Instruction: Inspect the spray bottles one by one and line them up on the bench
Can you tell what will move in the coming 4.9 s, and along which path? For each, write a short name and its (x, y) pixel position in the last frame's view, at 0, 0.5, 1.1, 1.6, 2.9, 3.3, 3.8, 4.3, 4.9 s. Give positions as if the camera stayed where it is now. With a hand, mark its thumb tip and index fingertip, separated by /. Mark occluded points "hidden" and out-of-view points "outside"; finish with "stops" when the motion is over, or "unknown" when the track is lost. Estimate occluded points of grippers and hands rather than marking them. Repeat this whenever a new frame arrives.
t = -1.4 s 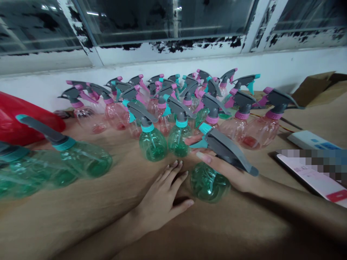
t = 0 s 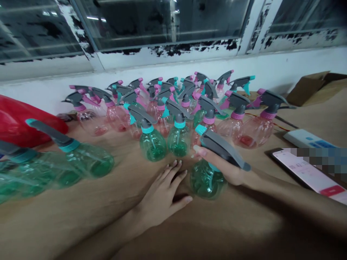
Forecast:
green spray bottle with grey and teal trigger: (208, 172) (199, 180) (136, 198) (116, 176) (121, 150) stops
green spray bottle with grey and teal trigger: (152, 141) (152, 141) (152, 141) (152, 141) (160, 180) (182, 189) (206, 181) (208, 177) (211, 170)
left hand: (191, 199)/(186, 173) (188, 200)/(183, 169) (147, 212)/(132, 189) (119, 186)/(106, 170) (163, 203)/(145, 166) (191, 214)/(176, 175) (223, 214)/(197, 169) (221, 212)/(199, 161) (189, 201)/(183, 171)
right hand: (195, 149)/(197, 157) (185, 162)/(179, 148) (86, 224)/(96, 177) (119, 151)/(123, 132) (140, 160)/(139, 140) (193, 228)/(176, 145) (193, 178)/(188, 157) (195, 160)/(192, 152) (198, 152)/(192, 147)

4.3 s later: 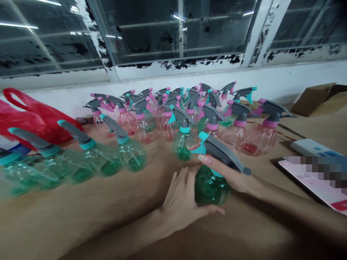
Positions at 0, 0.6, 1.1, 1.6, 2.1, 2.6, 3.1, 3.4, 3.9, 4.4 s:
green spray bottle with grey and teal trigger: (212, 181) (214, 174) stops
left hand: (224, 216)/(202, 164) (192, 204)/(187, 174) (191, 203)/(187, 177) unknown
right hand: (198, 160)/(196, 153) (202, 154)/(197, 149) (205, 155)/(197, 151) (204, 155)/(197, 150) (202, 154)/(198, 147) (204, 155)/(196, 149) (202, 155)/(197, 148) (203, 155)/(196, 147) (202, 154)/(195, 147) (203, 150)/(201, 153)

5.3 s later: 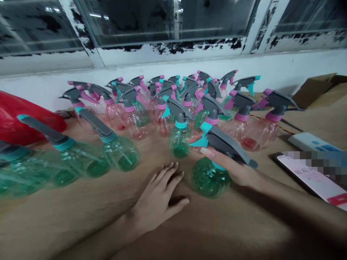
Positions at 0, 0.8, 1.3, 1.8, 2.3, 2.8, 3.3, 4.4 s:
right hand: (202, 152)/(196, 145) (200, 152)/(194, 143) (201, 153)/(193, 143) (201, 153)/(193, 142) (200, 152)/(194, 143) (201, 153)/(193, 143) (200, 150)/(201, 154) (201, 153)/(194, 145)

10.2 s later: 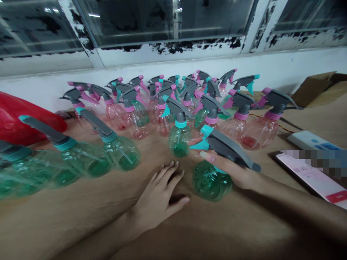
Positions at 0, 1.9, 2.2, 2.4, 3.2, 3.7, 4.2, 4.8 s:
right hand: (201, 156)/(193, 145) (206, 156)/(200, 156) (202, 158)/(195, 151) (202, 158)/(194, 148) (202, 157)/(196, 149) (201, 159)/(195, 149) (202, 158)/(195, 148) (202, 157)/(204, 159)

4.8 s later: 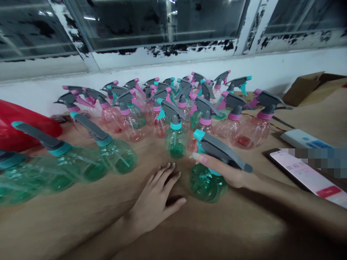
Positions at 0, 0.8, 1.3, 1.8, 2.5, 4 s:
green spray bottle with grey and teal trigger: (209, 176) (209, 179) (208, 180) (171, 178) (144, 150) (146, 147)
green spray bottle with grey and teal trigger: (176, 138) (176, 138) (176, 138) (176, 138) (176, 138) (187, 170)
left hand: (183, 200)/(180, 175) (182, 197)/(180, 174) (185, 198)/(180, 174) (178, 239)/(180, 217) (166, 212)/(169, 195) (182, 186)/(171, 159)
right hand: (196, 159)/(198, 161) (194, 164)/(192, 158) (206, 189)/(209, 159) (169, 186)/(177, 155) (138, 153)/(148, 132) (180, 174)/(193, 155)

